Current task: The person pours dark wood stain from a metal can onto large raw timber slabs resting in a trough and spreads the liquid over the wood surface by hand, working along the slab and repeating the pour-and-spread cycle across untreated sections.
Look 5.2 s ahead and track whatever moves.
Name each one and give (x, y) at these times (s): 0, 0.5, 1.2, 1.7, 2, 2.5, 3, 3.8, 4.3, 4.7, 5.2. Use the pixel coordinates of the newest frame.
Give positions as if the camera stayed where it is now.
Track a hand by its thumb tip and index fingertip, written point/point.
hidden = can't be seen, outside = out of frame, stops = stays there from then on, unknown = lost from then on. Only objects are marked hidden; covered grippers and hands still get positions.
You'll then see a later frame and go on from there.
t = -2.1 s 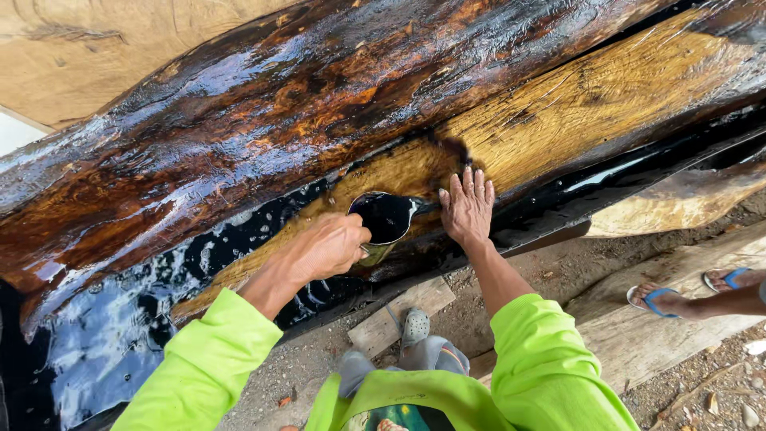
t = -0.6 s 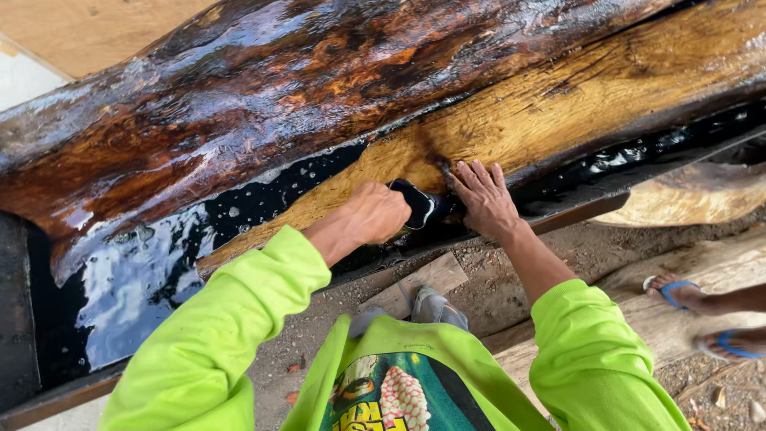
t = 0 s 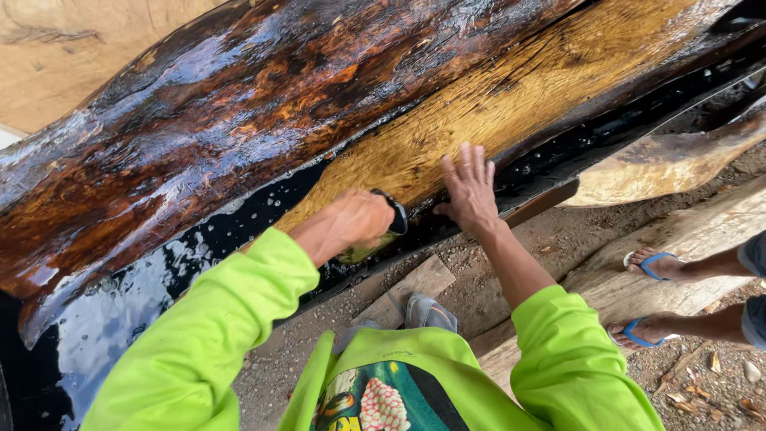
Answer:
ribbed gold metal can with blue interior: (376, 227) (414, 186) (392, 214) (393, 204) (377, 216) (451, 178) (457, 155) (546, 125) (448, 158) (331, 181) (116, 318)
left hand: (375, 236)/(372, 227) (402, 197)/(395, 195) (385, 218)/(384, 218) (385, 210)/(378, 214) (374, 220)/(373, 220) (456, 178)/(452, 168) (457, 163)/(443, 152) (560, 112)/(549, 108) (442, 172)/(424, 164) (331, 204)/(313, 198) (122, 328)/(126, 327)
right hand: (431, 203)/(444, 144) (464, 161)/(483, 182) (460, 146)/(461, 178) (463, 146)/(493, 176) (469, 148)/(479, 172) (554, 127)/(514, 135) (572, 122)/(539, 134) (650, 69)/(625, 84) (596, 76)/(604, 87) (527, 116)/(558, 108) (472, 156)/(501, 154)

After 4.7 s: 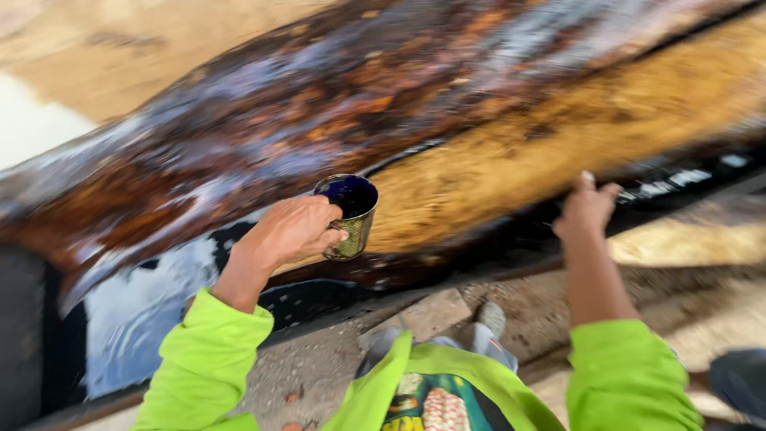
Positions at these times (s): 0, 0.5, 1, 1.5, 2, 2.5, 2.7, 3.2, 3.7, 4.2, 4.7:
ribbed gold metal can with blue interior: (346, 214) (140, 306) (142, 328) (146, 321) (148, 303) (369, 215) (471, 197) (536, 178) (467, 205) (461, 211) (461, 214)
left hand: (342, 238)/(327, 228) (142, 317)/(147, 316) (161, 327)/(157, 328) (159, 328)/(162, 328) (156, 312)/(149, 308) (363, 239)/(353, 236) (457, 219)/(446, 211) (522, 206)/(511, 198) (459, 230)/(451, 226) (462, 241)/(449, 237) (462, 247)/(451, 238)
right hand: (561, 169)/(597, 163) (498, 199)/(530, 201) (507, 196)/(559, 194) (504, 193)/(576, 189) (497, 191)/(573, 183) (544, 180)/(570, 152) (572, 179)/(587, 151) (582, 176)/(601, 141) (569, 192)/(603, 135) (570, 189)/(609, 126) (569, 193)/(607, 127)

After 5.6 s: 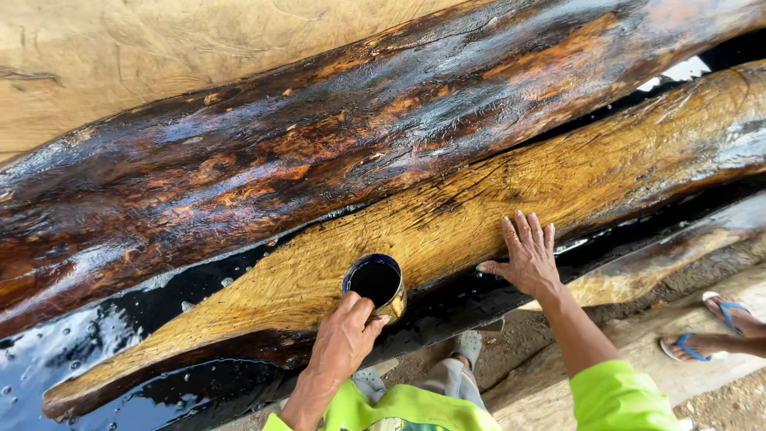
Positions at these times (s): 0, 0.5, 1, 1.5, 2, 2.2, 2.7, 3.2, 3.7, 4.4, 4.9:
ribbed gold metal can with blue interior: (376, 287) (361, 285) (356, 289) (308, 236) (262, 132) (275, 108) (348, 75) (214, 127) (272, 84) (275, 164) (369, 129)
left hand: (384, 321)/(369, 313) (381, 309)/(357, 302) (373, 315)/(355, 312) (317, 262)/(295, 266) (270, 145)/(245, 143) (282, 119)/(260, 113) (360, 79)/(337, 64) (234, 131)/(203, 123) (285, 91)/(256, 80) (285, 172)/(267, 156) (384, 132)/(360, 116)
right hand: (474, 266)/(504, 210) (471, 267)/(493, 220) (461, 238)/(475, 193) (416, 104)/(439, 34) (404, 109)/(424, 33) (400, 109)/(416, 33) (405, 111)/(418, 39) (405, 107)/(420, 31) (407, 110)/(427, 33) (403, 107)/(422, 27) (460, 165)/(462, 115)

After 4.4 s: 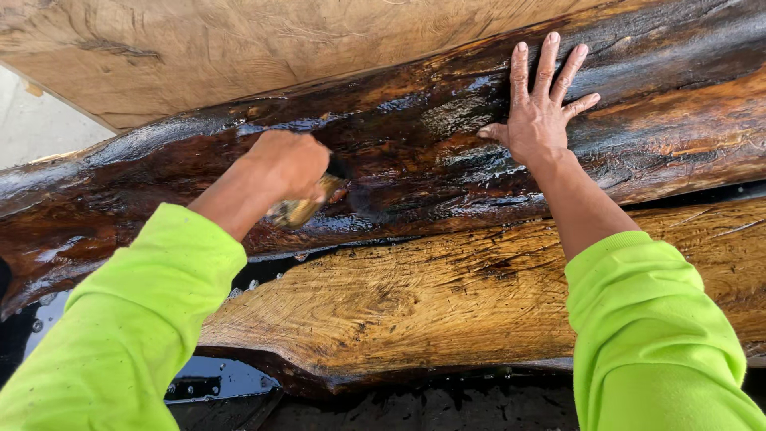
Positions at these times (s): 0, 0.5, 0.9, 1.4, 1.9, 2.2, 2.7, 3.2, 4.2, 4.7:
ribbed gold metal can with blue interior: (310, 189) (422, 163) (559, 136) (381, 153) (591, 54) (717, 18) (493, 104) (734, 96) (662, 248) (354, 270)
left hand: (319, 200)/(305, 178) (439, 170)/(414, 145) (564, 146)/(528, 136) (394, 172)/(368, 157) (598, 65)/(582, 26) (750, 8)/outside (520, 103)/(496, 78) (756, 99)/(714, 72) (704, 293)/(699, 283) (366, 292)/(349, 281)
right hand: (477, 133)/(521, 34) (537, 214)/(555, 152) (602, 199)/(637, 140) (626, 211)/(661, 145) (619, 214)/(650, 152) (617, 215)/(648, 153) (616, 210)/(645, 150) (630, 216)/(654, 151) outside (580, 329)/(600, 288)

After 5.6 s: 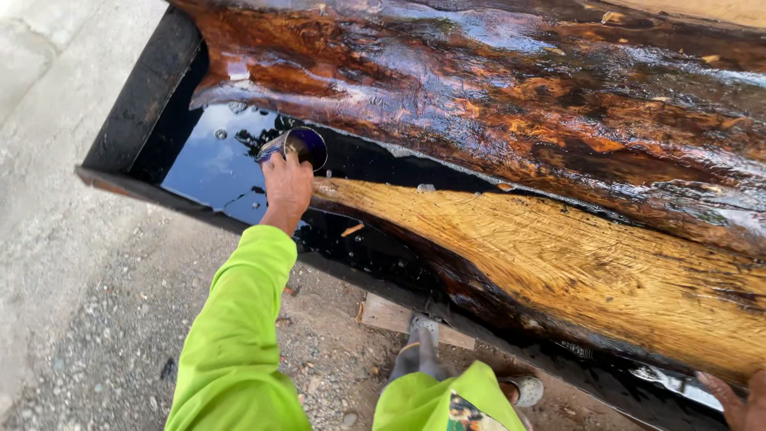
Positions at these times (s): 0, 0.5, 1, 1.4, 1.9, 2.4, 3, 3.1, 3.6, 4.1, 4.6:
ribbed gold metal can with blue interior: (296, 150) (325, 156) (353, 161) (374, 166) (532, 248) (710, 371) outside outside outside outside outside
right hand: (668, 357)/(727, 347) (687, 377)/outside (686, 378)/outside (678, 372)/outside (702, 375)/outside outside outside outside outside outside outside

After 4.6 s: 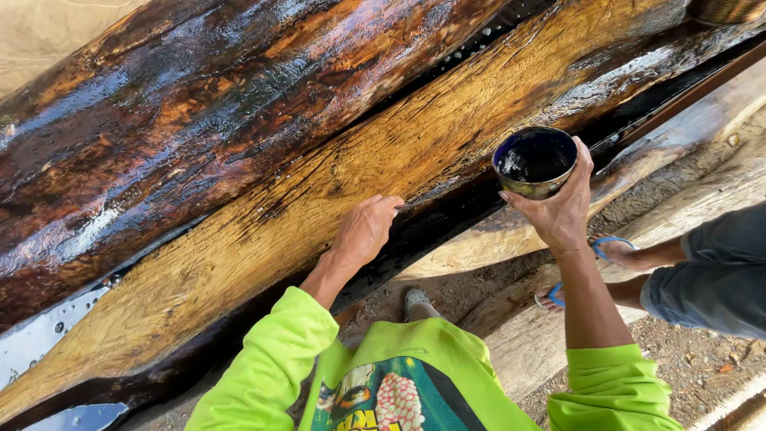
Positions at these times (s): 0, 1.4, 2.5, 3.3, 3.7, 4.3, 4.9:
ribbed gold metal can with blue interior: (535, 165) (518, 176) stops
left hand: (394, 213)/(400, 203) (394, 208)/(400, 202) (390, 212)/(389, 217) (400, 208)/(401, 215) (401, 198)/(393, 201) (386, 215)/(381, 219) (378, 213)/(368, 221)
right hand: (501, 191)/(579, 133) (477, 192)/(557, 148) (489, 208)/(512, 162) (481, 193)/(564, 149) (481, 193)/(564, 149) (481, 194)/(559, 154) (481, 197)/(557, 159)

